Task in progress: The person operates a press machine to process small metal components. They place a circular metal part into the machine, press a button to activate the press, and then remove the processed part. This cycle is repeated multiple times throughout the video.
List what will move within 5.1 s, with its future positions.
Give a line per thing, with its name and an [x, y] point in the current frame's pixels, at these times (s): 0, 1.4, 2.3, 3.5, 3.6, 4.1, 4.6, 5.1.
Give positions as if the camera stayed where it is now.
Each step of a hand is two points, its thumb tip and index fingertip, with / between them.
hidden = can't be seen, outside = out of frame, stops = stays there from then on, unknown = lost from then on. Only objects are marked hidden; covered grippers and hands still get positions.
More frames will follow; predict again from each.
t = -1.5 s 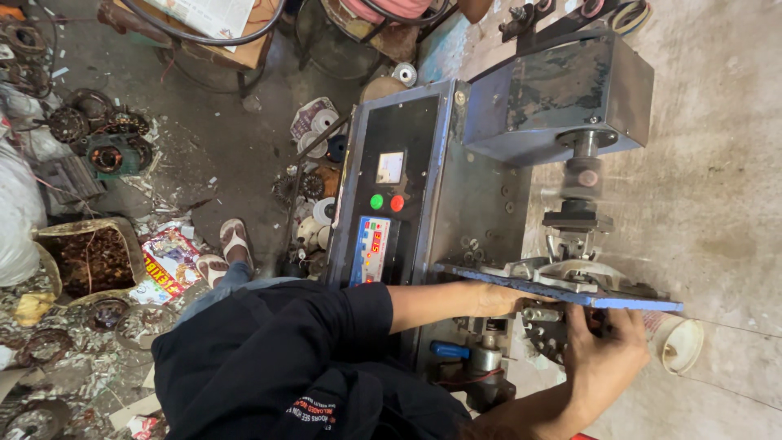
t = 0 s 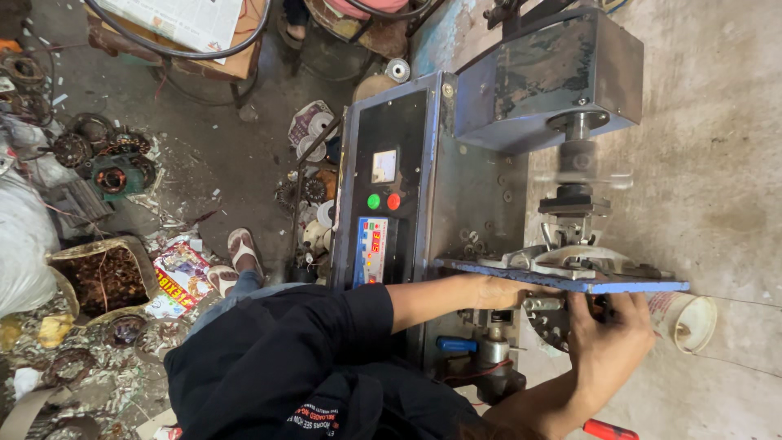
right hand: [577, 288]/[597, 282] [573, 294]/[592, 284] [569, 291]/[585, 282] [576, 286]/[596, 281] [576, 288]/[597, 281] [577, 288]/[597, 284] [570, 286]/[585, 274] [571, 283]/[588, 269]

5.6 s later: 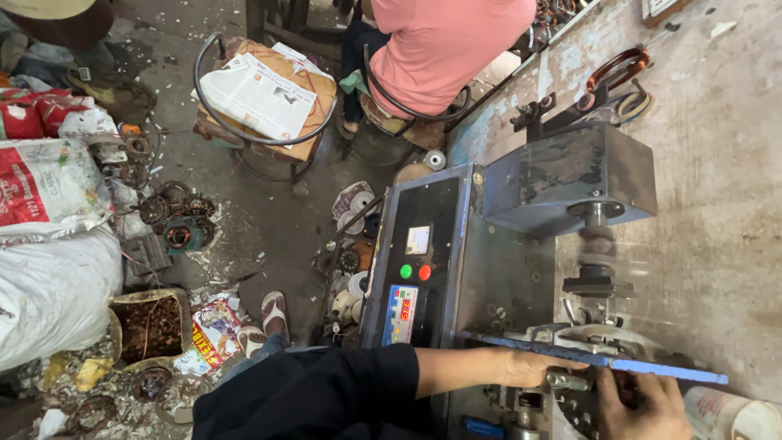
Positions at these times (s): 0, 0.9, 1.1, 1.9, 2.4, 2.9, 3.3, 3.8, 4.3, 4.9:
round slotted metal stator with copper windings and shaft: [586, 397] [614, 387] [636, 372] [639, 377] [637, 380] [640, 380] [626, 383] [626, 382] [604, 392] [599, 397]
perforated L-shaped metal winding arm: hidden [575, 251] [575, 251] [569, 261] [582, 255] [619, 258] stops
left hand: [583, 367]/[593, 360] [540, 377]/[553, 381] [513, 374]/[520, 382] [563, 256]/[578, 268] [558, 270]/[563, 243] [535, 305]/[540, 307] [569, 396]/[578, 354] [585, 402]/[584, 354] [584, 403]/[602, 369] [573, 403]/[579, 354]
right hand: [602, 369]/[624, 362] [618, 366]/[631, 344] [629, 365]/[643, 344] [628, 368]/[641, 351] [622, 371]/[638, 354] [626, 370]/[641, 353] [623, 370]/[638, 352] [623, 369]/[646, 359] [598, 391]/[625, 408] [593, 384]/[630, 383]

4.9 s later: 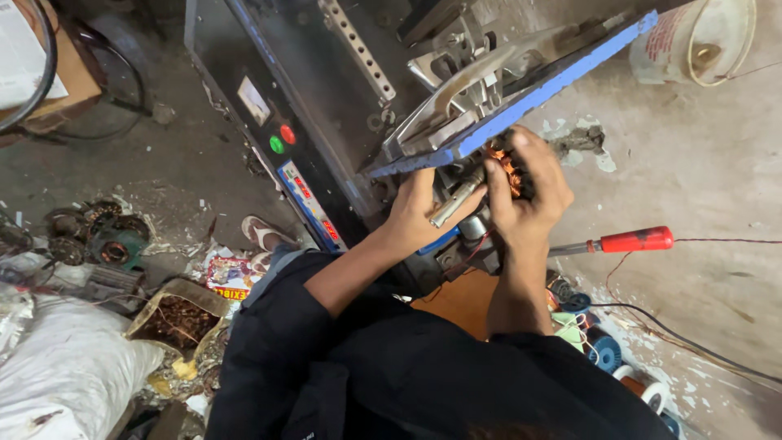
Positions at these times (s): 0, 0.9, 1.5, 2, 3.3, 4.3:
round slotted metal stator with copper windings and shaft: [501, 171] [517, 166] [524, 158] [538, 142] [529, 165] [534, 144]
left hand: [482, 193]/[457, 140] [482, 137]/[503, 121] [508, 126]/[536, 112] [514, 123]/[535, 102] [292, 166]/[294, 154] [475, 163]/[490, 148]
right hand: [492, 157]/[523, 133] [524, 148]/[539, 130] [515, 145]/[525, 126] [519, 125]/[533, 112] [518, 142]/[520, 114] [514, 141]/[512, 116]

